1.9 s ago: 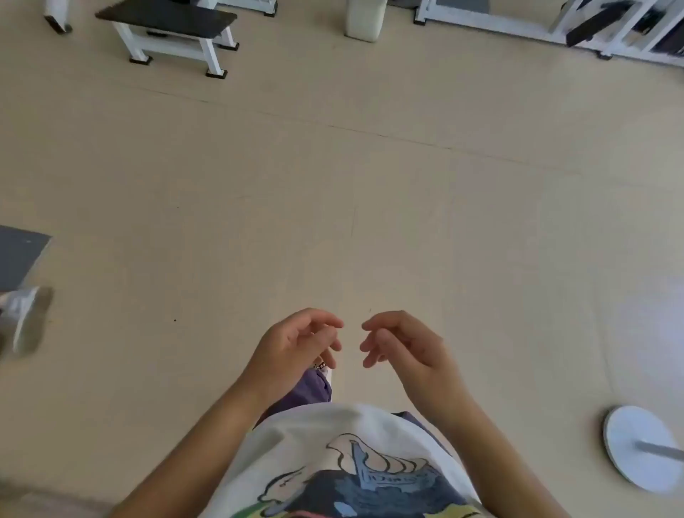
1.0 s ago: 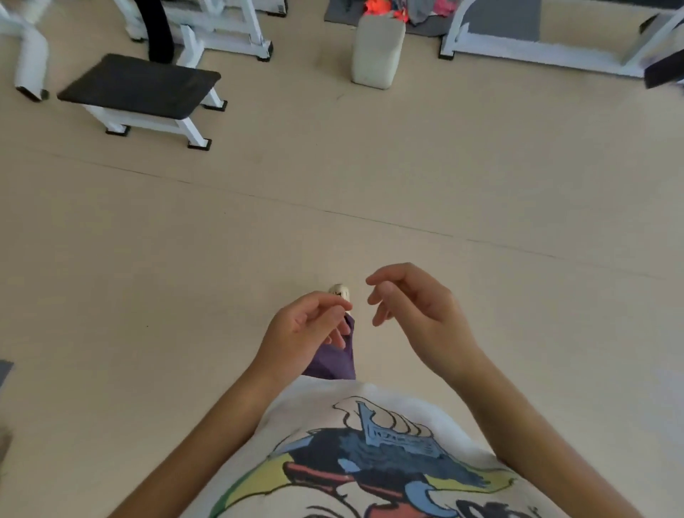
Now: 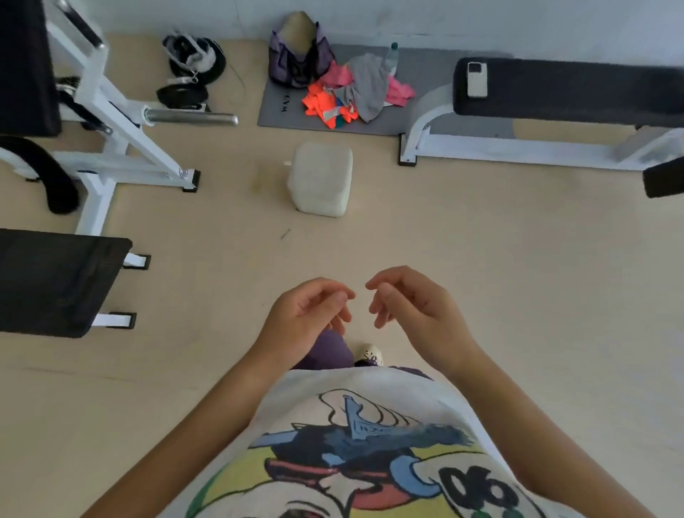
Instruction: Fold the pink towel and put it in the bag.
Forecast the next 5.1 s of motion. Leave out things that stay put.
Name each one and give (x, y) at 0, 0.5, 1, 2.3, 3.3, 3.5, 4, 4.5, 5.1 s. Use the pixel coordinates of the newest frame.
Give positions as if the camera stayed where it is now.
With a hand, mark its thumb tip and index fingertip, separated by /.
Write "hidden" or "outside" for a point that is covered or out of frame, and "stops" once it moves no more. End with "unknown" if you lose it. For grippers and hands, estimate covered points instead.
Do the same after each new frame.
pink towel: (337, 75) (337, 75) (337, 75) (338, 73) (317, 11) (321, 24) (337, 15) (338, 18) (323, 12)
left hand: (342, 293)/(355, 296) (338, 12)/(347, 12) outside (334, 66)/(336, 61) outside outside (309, 11)/(307, 9) outside outside
right hand: (382, 286)/(369, 289) (379, 15)/(371, 20) outside (338, 68)/(341, 64) outside outside outside outside outside/(333, 2)

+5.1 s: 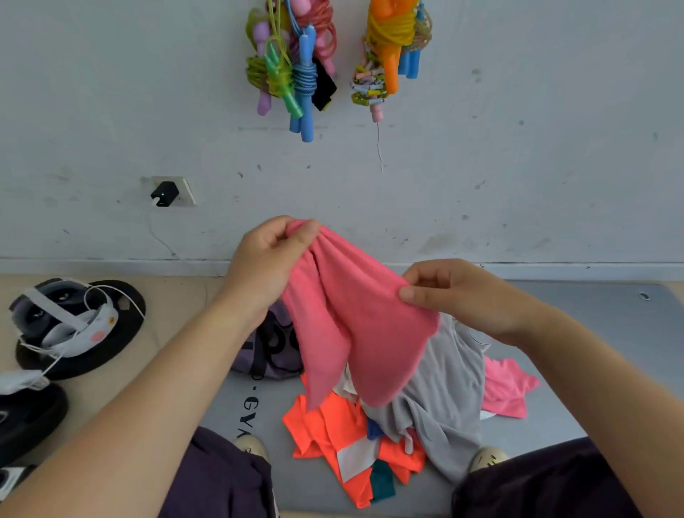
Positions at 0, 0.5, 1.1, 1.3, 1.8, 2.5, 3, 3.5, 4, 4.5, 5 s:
pink towel: (358, 315) (369, 364) (360, 343) (359, 336) (383, 374) (359, 353) (382, 371) (384, 362) (379, 405) (381, 377) (380, 348)
left hand: (317, 221)/(312, 242) (332, 236)/(324, 256) (337, 258)/(327, 272) (321, 271)/(322, 248) (360, 308)/(365, 267) (342, 280)/(338, 286) (360, 284)/(364, 285) (365, 289)/(384, 289) (374, 317)/(379, 313) (348, 292)/(349, 296) (339, 320)/(337, 304)
right hand: (400, 295)/(401, 304) (384, 290)/(379, 296) (392, 285)/(391, 296) (399, 275)/(397, 286) (379, 306)/(364, 295) (384, 313)/(379, 307) (362, 305)/(364, 306) (372, 294)/(393, 290) (374, 330)/(368, 323) (383, 353)/(389, 348) (407, 294)/(409, 302)

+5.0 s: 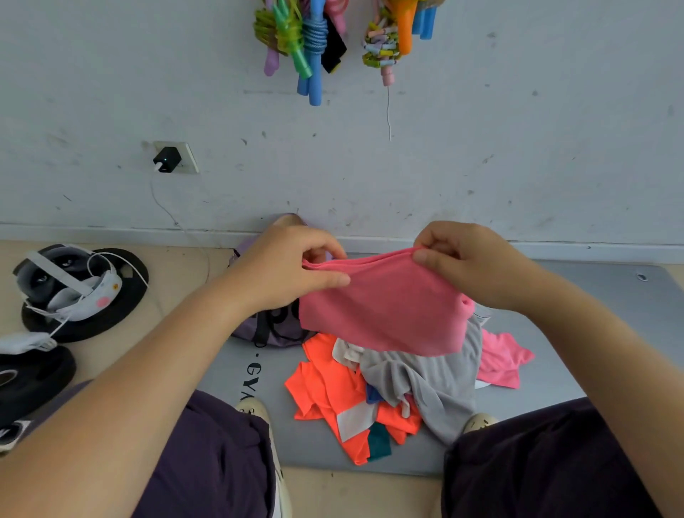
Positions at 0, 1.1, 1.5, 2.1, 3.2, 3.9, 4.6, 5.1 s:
pink towel: (387, 305) (358, 274) (377, 304) (360, 342) (372, 300) (380, 282) (378, 287) (377, 257)
left hand: (348, 278)/(346, 263) (286, 223)/(279, 226) (275, 206)/(266, 222) (371, 256)/(373, 260) (324, 245)/(327, 241) (332, 200)/(340, 217) (338, 215)/(342, 228) (337, 252)/(342, 217)
right hand: (415, 255)/(417, 262) (452, 232)/(453, 231) (454, 222)/(465, 235) (384, 276)/(382, 269) (415, 263)/(415, 238) (431, 218)/(444, 225) (420, 221)/(405, 217) (417, 247)/(412, 218)

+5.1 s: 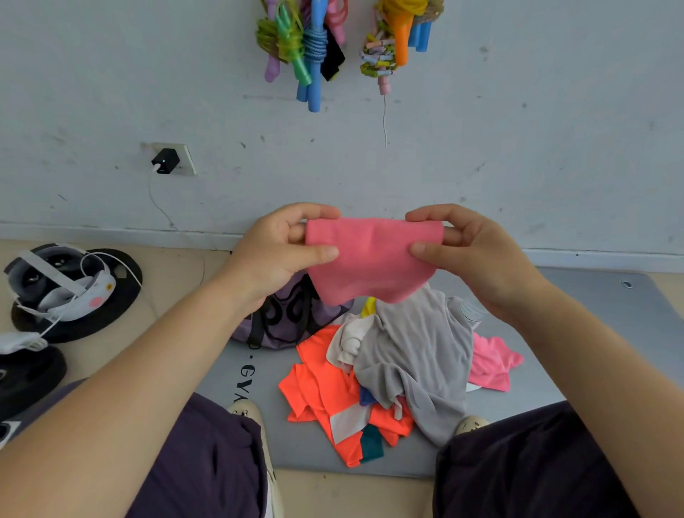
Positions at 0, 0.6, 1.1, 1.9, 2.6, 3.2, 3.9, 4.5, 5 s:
pink towel: (373, 257) (371, 272) (370, 265) (369, 273) (302, 195) (285, 228) (304, 244) (314, 259) (277, 288)
purple duffel bag: (286, 312) (286, 312) (286, 312) (286, 312) (286, 312) (286, 312) (259, 251) (260, 261) (252, 263)
left hand: (334, 252)/(339, 218) (335, 235)/(331, 248) (345, 245)/(357, 243) (333, 235)/(337, 241) (309, 207)/(311, 189) (277, 279)/(275, 263) (267, 285)/(259, 290) (271, 301)/(259, 264) (242, 296)/(230, 294)
right hand: (411, 248)/(407, 220) (421, 222)/(420, 243) (411, 250)/(416, 190) (413, 243)/(400, 258) (318, 196)/(316, 200) (290, 234)/(296, 231) (317, 244)/(316, 242) (331, 248)/(337, 250) (285, 301)/(290, 299)

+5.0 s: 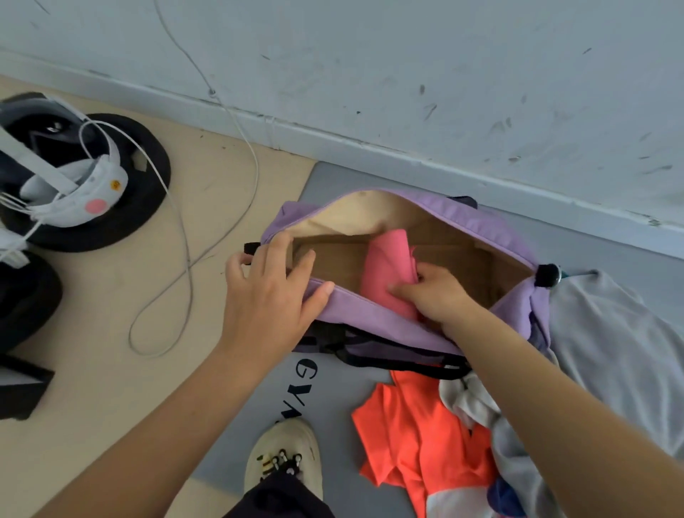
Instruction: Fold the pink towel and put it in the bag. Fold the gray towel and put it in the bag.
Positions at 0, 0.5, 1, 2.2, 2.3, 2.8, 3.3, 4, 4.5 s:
pink towel: (389, 272) (322, 275) (329, 245) hidden hidden hidden hidden hidden hidden
gray towel: (609, 358) (609, 358) (609, 358) (658, 399) outside hidden hidden hidden hidden
purple duffel bag: (401, 283) (396, 274) (411, 284) (379, 251) stops
left hand: (321, 278)/(298, 262) (327, 312)/(311, 306) (328, 270)/(297, 233) (482, 357)/(474, 349) (540, 366)/(519, 343) unknown
right hand: (388, 286)/(395, 279) (320, 278)/(323, 271) (482, 250)/(499, 232) (554, 407)/(568, 411) (580, 397)/(599, 403) unknown

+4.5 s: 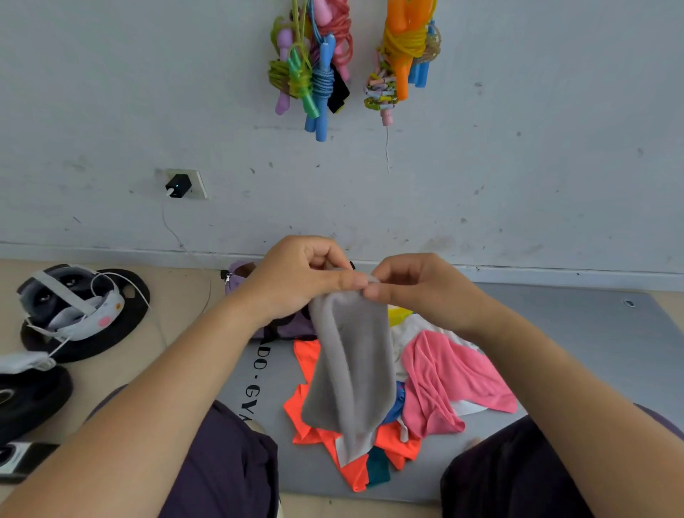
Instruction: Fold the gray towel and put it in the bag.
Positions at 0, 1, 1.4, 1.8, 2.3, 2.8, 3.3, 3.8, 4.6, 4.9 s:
gray towel: (353, 358) (359, 343) (345, 345) (352, 333) (360, 342) (350, 320) (329, 325) (355, 345) (340, 349) (350, 359)
left hand: (372, 284)/(353, 279) (384, 304)/(357, 308) (317, 221)/(300, 249) (370, 265)/(348, 287) (385, 279)/(386, 273) (358, 256)/(353, 244) (323, 226)/(304, 253) (343, 267)/(341, 256) (346, 262)/(342, 262) (350, 269)/(353, 268)
right hand: (365, 294)/(369, 296) (366, 281)/(365, 292) (383, 285)/(383, 298) (375, 267)/(366, 282) (370, 276)/(364, 288) (376, 273)/(379, 287) (385, 276)/(387, 288) (369, 289)/(357, 271) (375, 295)/(369, 285) (371, 292)/(374, 290)

